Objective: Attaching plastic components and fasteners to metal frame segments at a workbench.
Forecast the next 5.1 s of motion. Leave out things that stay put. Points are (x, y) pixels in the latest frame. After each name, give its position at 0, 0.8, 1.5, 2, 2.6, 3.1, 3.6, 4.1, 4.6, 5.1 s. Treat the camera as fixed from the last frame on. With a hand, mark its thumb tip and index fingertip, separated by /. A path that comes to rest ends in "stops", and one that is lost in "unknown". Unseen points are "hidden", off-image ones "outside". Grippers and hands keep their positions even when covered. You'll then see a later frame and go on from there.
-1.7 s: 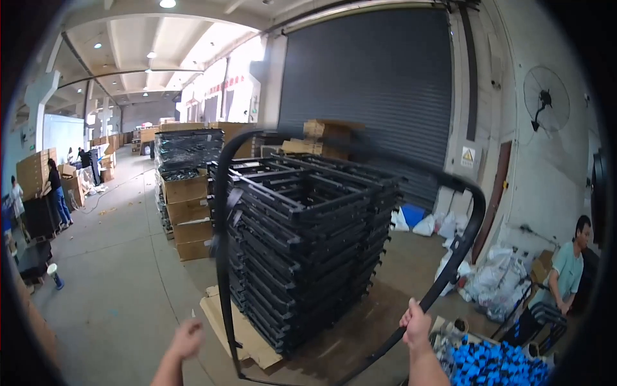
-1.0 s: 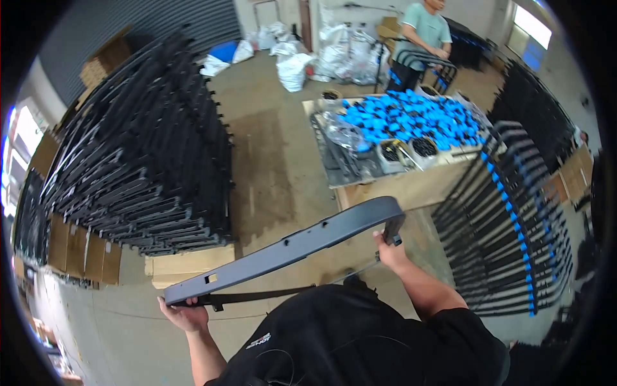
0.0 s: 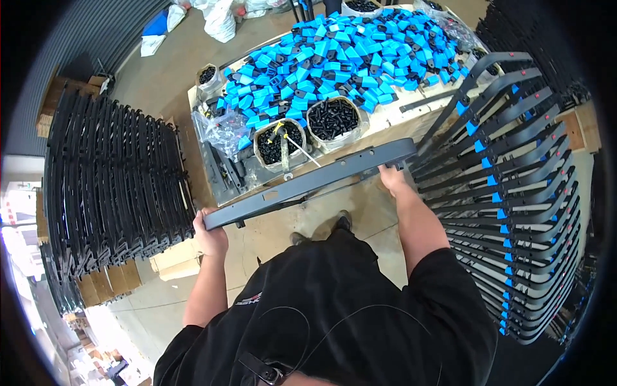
black U-shaped metal frame: (301, 185) (283, 131) (283, 132) (284, 131) (275, 132) (280, 130) stops
handful of black bolts and nuts: hidden hidden hidden hidden hidden hidden (347, 131) (363, 153) stops
left hand: (195, 214)/(207, 214) (214, 150)/(213, 167) (211, 154)/(211, 165) (194, 162)/(199, 166) (201, 160)/(206, 165) (200, 160)/(205, 167) (199, 162)/(203, 167) (267, 186)/(264, 183) (281, 155)/(275, 150) (276, 145)/(270, 145)
right hand: (376, 163)/(385, 160) (346, 74)/(355, 75) (406, 117)/(406, 115) (331, 125)/(329, 107) (338, 121)/(334, 108) (340, 114)/(342, 113) (344, 117)/(341, 122) (359, 141)/(356, 148) (377, 163)/(374, 168) (381, 159)/(378, 165)

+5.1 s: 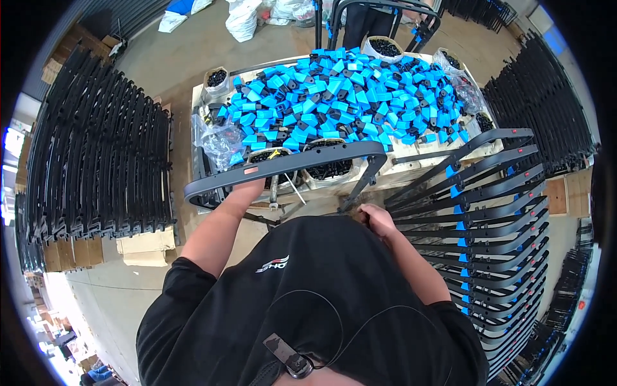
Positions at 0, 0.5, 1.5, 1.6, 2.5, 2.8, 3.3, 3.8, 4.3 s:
blue and black plastic latch: hidden hidden hidden hidden (397, 209) (369, 217) (371, 248) hidden hidden
blue and black plastic latch: hidden hidden (381, 146) (380, 147) (385, 190) (323, 199) (258, 183) stops
handful of black bolts and nuts: (352, 201) (354, 202) hidden hidden hidden hidden hidden (341, 198) (390, 204)
left hand: (266, 170)/(260, 168) (338, 198)/(333, 184) (289, 235)/(290, 238) (290, 235)/(292, 237) (349, 203)/(348, 195) (333, 203)/(325, 199) (262, 183)/(251, 179) (348, 207)/(347, 193) (390, 211)/(386, 198)
right hand: (363, 205)/(358, 210) (352, 184)/(352, 196) (387, 152)/(387, 145) (387, 153)/(385, 147) (385, 205)/(385, 203) (356, 219)/(367, 218) (373, 232)/(372, 241) (357, 190)/(351, 210) (397, 173)/(376, 192)

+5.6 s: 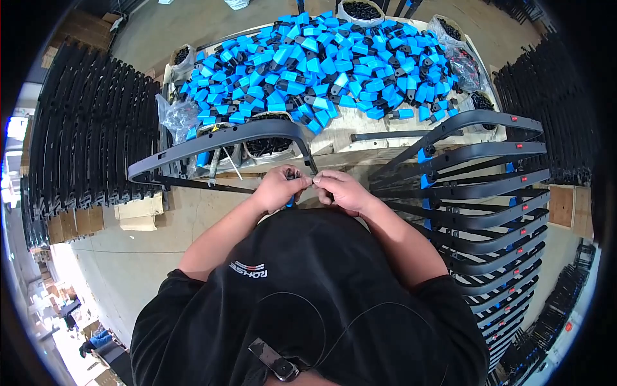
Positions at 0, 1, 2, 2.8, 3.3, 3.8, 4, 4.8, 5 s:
blue and black plastic latch: (290, 200) (308, 178) (308, 165) stops
handful of black bolts and nuts: (327, 195) (322, 164) (329, 182) (317, 190) (322, 190) hidden hidden hidden hidden
left hand: (310, 185)/(305, 186) (320, 174)/(323, 167) (307, 188)/(304, 185) (305, 182)/(303, 174) (305, 181)/(306, 174) (300, 159)/(302, 167) (299, 157)/(302, 167) (302, 163)/(303, 165) (301, 166)/(301, 162)
right hand: (316, 179)/(315, 188) (323, 151)/(322, 163) (334, 152)/(319, 173) (311, 175)/(306, 181) (313, 179)/(310, 184) (313, 165)/(321, 163) stops

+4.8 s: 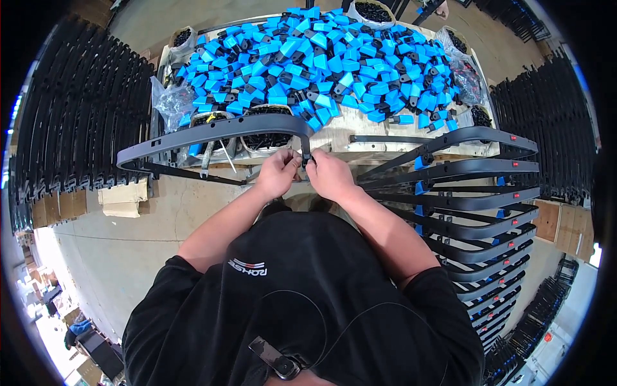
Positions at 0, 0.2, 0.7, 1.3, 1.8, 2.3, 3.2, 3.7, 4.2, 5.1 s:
blue and black plastic latch: (196, 150) (196, 150) (196, 150) (196, 150) (196, 150) (189, 147) (144, 214) (161, 203) (162, 189) (160, 189)
handful of black bolts and nuts: hidden hidden hidden hidden hidden (294, 206) (164, 204) hidden hidden hidden
left hand: (299, 160)/(300, 163) (298, 163)/(298, 159) (287, 147)/(286, 155) (298, 153)/(299, 166) (255, 146)/(254, 142) (202, 146)/(196, 143) (164, 210)/(162, 199) (158, 186)/(158, 188) (155, 176)/(158, 179) (161, 172)/(166, 172)
right hand: (310, 164)/(317, 162) (310, 164)/(317, 163) (309, 164)/(317, 163) (309, 164)/(315, 162) (325, 163)/(326, 169) (295, 191)/(291, 192) (170, 192)/(165, 196) (171, 198)/(176, 198) (168, 189)/(175, 180) (166, 188)/(171, 185)

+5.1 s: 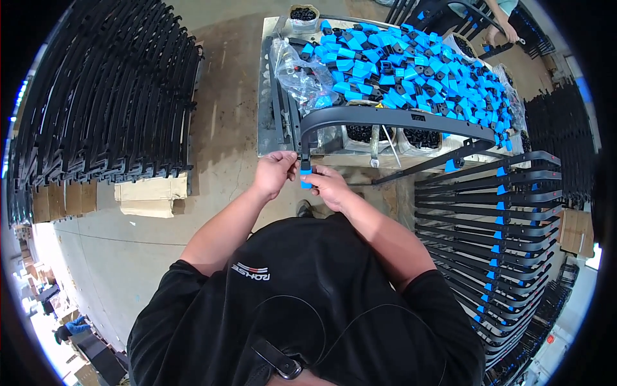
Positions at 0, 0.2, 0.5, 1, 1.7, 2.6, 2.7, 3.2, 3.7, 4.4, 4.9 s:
blue and black plastic latch: (306, 176) (306, 175) (307, 173) (308, 171) (309, 164) stops
left hand: (294, 156)/(298, 157) (296, 164)/(294, 154) (301, 178)/(292, 154) (310, 180)/(296, 156) (322, 193)/(322, 183) (298, 166)/(293, 166) stops
right hand: (303, 176)/(303, 174) (304, 176)/(302, 174) (304, 176)/(302, 174) (301, 177)/(300, 173) (337, 158)/(320, 167) (314, 162)/(310, 160) (310, 161)/(308, 157) (310, 154)/(310, 162) (310, 159)/(311, 166) (311, 152)/(309, 160) (310, 152)/(308, 158)

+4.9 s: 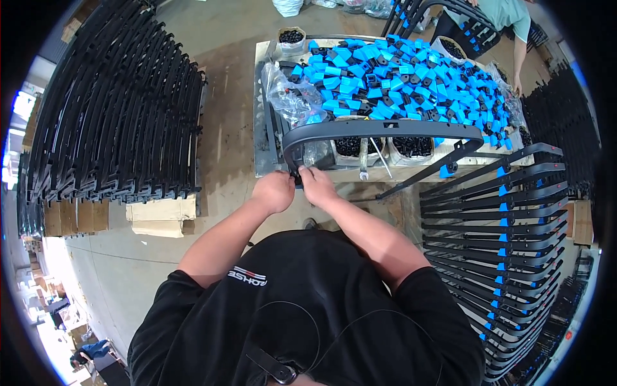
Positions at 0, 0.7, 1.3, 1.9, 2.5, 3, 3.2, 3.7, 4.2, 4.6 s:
silver wrench: (363, 159) (363, 159) (373, 164) (361, 199) (335, 200) (343, 210) (342, 210) (310, 180) (307, 182) (304, 215)
yellow and black T-handle hex key: (377, 150) (377, 150) (377, 150) (299, 195) (267, 179) stops
left hand: (291, 180)/(286, 184) (295, 179)/(288, 184) (291, 183)/(285, 187) (292, 191)/(289, 178) (272, 175)/(267, 171) (278, 173)/(275, 174) stops
right hand: (301, 170)/(301, 175) (311, 164)/(316, 171) (373, 178)/(371, 166) (354, 215)/(352, 203) (330, 211)/(332, 210) (337, 221)/(342, 222) (337, 222)/(342, 223) (312, 197)/(319, 187) (299, 199)/(305, 199) (297, 201)/(302, 204)

